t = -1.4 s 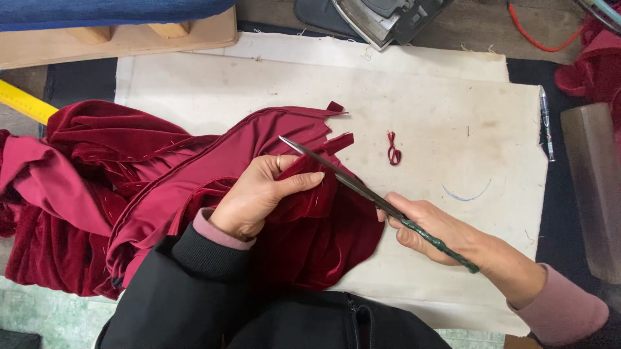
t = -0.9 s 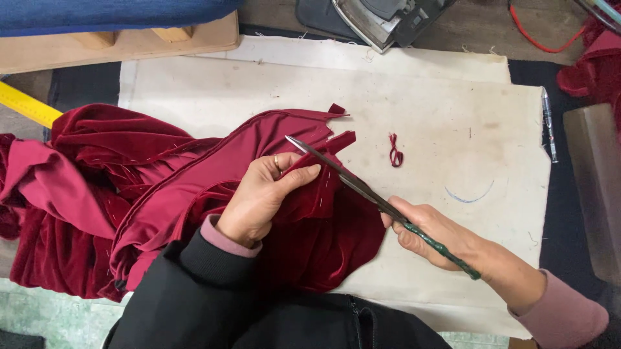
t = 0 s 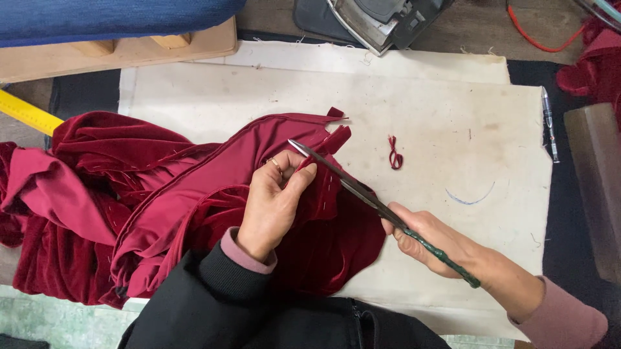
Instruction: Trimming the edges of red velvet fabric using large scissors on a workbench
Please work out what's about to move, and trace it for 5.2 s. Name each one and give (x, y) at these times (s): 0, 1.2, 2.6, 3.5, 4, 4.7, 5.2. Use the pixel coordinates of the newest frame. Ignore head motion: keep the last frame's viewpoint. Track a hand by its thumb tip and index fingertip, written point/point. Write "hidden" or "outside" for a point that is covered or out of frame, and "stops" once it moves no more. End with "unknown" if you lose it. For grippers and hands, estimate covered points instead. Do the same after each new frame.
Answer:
large scissors with green handles: (390, 215) (391, 218) (396, 212) (379, 201) (381, 203) (384, 203) (381, 208)
left hand: (315, 169)/(315, 175) (317, 168)/(319, 174) (295, 165)/(301, 170) (315, 170)/(318, 176) (310, 170)/(315, 175) (330, 181)/(323, 182) (323, 172)/(320, 180)
right hand: (396, 234)/(388, 235) (393, 233)/(391, 242) (394, 235)/(390, 223) (383, 223)/(377, 219) (382, 227)/(375, 217) (389, 231)/(377, 215) (387, 237)/(380, 227)

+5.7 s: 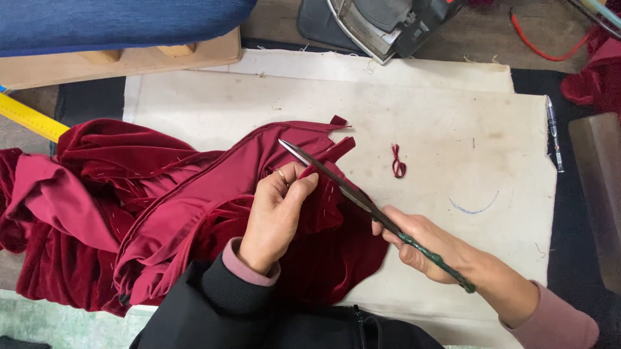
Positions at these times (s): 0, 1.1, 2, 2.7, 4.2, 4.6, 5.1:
large scissors with green handles: (386, 222) (395, 221) (479, 144) stops
red velvet garment: (201, 213) (203, 213) (209, 207) (205, 206) (226, 215) (200, 219) (213, 233)
left hand: (314, 176)/(316, 188) (317, 178)/(302, 201) (331, 172)/(332, 170) (333, 145)/(329, 147) (267, 153)/(245, 137) (265, 161)/(258, 169) (258, 122)/(256, 131)
right hand: (390, 249)/(387, 240) (408, 246)/(381, 233) (471, 171)/(490, 142) (473, 174)/(489, 144) (405, 171)/(412, 152) (333, 234)/(327, 228) (330, 228)/(329, 228)

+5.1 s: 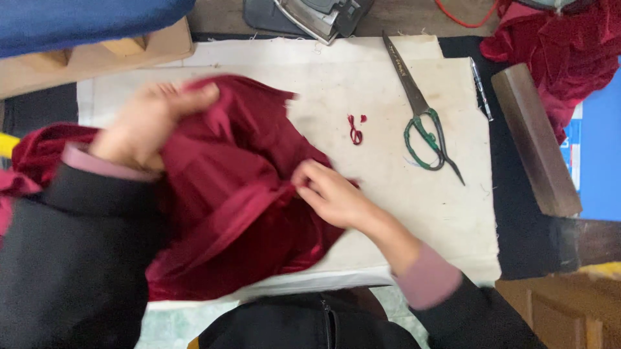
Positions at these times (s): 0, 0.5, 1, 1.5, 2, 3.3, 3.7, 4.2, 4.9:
large scissors with green handles: (419, 105) (419, 105) (424, 108) (432, 101) (451, 132) (456, 182) (451, 188) stops
red velvet garment: (189, 194) (234, 216) (241, 213) (252, 208) (258, 199) (270, 201) stops
left hand: (217, 95)/(216, 104) (380, 206)/(377, 195) (367, 235)/(372, 210) (372, 214)/(374, 193) (391, 146)/(387, 138) (381, 177)/(383, 178) stops
right hand: (300, 188)/(298, 188) (367, 189)/(349, 185) (435, 151)/(432, 120) (454, 140)/(451, 101) (454, 154)/(450, 150) (463, 188)/(462, 197) (458, 195)/(457, 204) (455, 196)/(454, 205) (458, 194)/(456, 209)

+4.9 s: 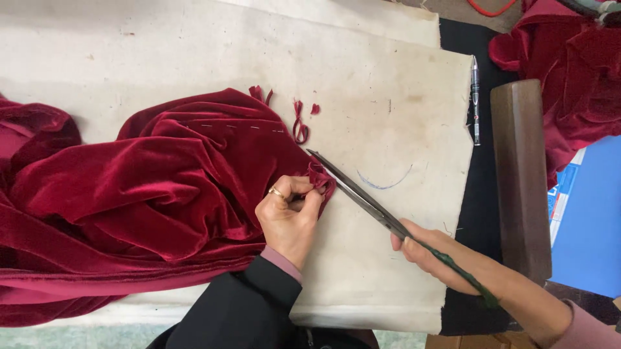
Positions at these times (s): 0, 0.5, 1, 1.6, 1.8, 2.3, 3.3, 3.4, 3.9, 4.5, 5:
large scissors with green handles: (400, 231) (397, 229) (397, 231) (392, 223) (412, 190) (432, 153) (419, 114) stops
red velvet garment: (146, 199) (141, 198) (142, 200) (126, 197) (120, 198) (109, 187) (76, 189) (46, 199) outside outside outside
looped red fabric strip: (300, 126) (300, 126) (300, 126) (300, 126) (300, 126) (309, 111) (331, 93) stops
left hand: (312, 192)/(312, 196) (311, 191)/(312, 195) (312, 191)/(312, 194) (309, 192)/(311, 193) (324, 186)/(317, 179) (311, 121)/(309, 112) (217, 267)/(213, 254) (125, 267)/(124, 264) outside outside outside
right hand: (405, 242)/(400, 255) (395, 246)/(402, 250) (390, 242)/(405, 253) (387, 236)/(404, 244) (400, 208)/(416, 209) (412, 166)/(427, 164) (342, 189)/(327, 176) (316, 213)/(303, 200) (240, 277)/(231, 271) (172, 299)/(171, 261) (119, 252)/(112, 240)

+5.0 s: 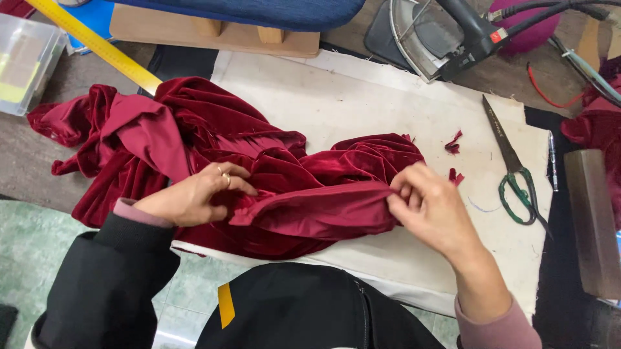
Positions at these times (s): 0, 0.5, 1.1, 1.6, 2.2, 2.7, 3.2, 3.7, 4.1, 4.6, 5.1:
red velvet garment: (233, 170) (224, 162) (236, 165) (249, 169) (264, 164) (258, 167) (244, 163) (235, 167) (236, 164) (231, 162) (231, 162)
left hand: (221, 214)/(250, 196) (266, 195)/(274, 198) (304, 163)/(323, 173) (305, 117)/(304, 102) (331, 185)/(327, 185) (308, 129)/(310, 124) (281, 140)/(285, 151) (272, 163)/(274, 171) (268, 160)/(263, 139) (280, 209)/(284, 186) (284, 215)/(288, 194)
right hand: (392, 198)/(394, 191) (390, 127)/(394, 117) (330, 179)/(330, 183) (323, 204)/(311, 195) (401, 150)/(382, 150) (419, 158)/(394, 165) (386, 208)/(375, 212) (282, 220)/(291, 203) (295, 191)/(293, 184) (292, 200)/(289, 182) (298, 197)/(294, 194)

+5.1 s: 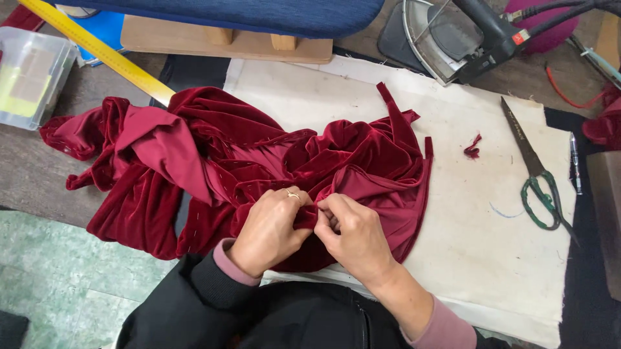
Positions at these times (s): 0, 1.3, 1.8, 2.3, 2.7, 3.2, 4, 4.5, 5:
red velvet garment: (247, 174) (288, 179) (284, 182) (303, 179) (322, 185) (323, 184) (342, 177) (296, 185) (293, 182)
left hand: (306, 231)/(309, 209) (284, 285)/(265, 281) (216, 217)/(214, 186) (430, 201)/(417, 194) (418, 224)/(404, 233) (408, 188)/(400, 189) (398, 149)/(405, 147) (342, 176)/(344, 154) (366, 171)/(368, 164)
right hand: (321, 214)/(318, 210) (409, 187)/(413, 192) (453, 187)/(453, 193) (448, 189)/(449, 194) (435, 188)/(438, 192) (429, 196)/(425, 182) (419, 195)/(406, 161) (419, 187)/(417, 174) (410, 185)/(404, 176)

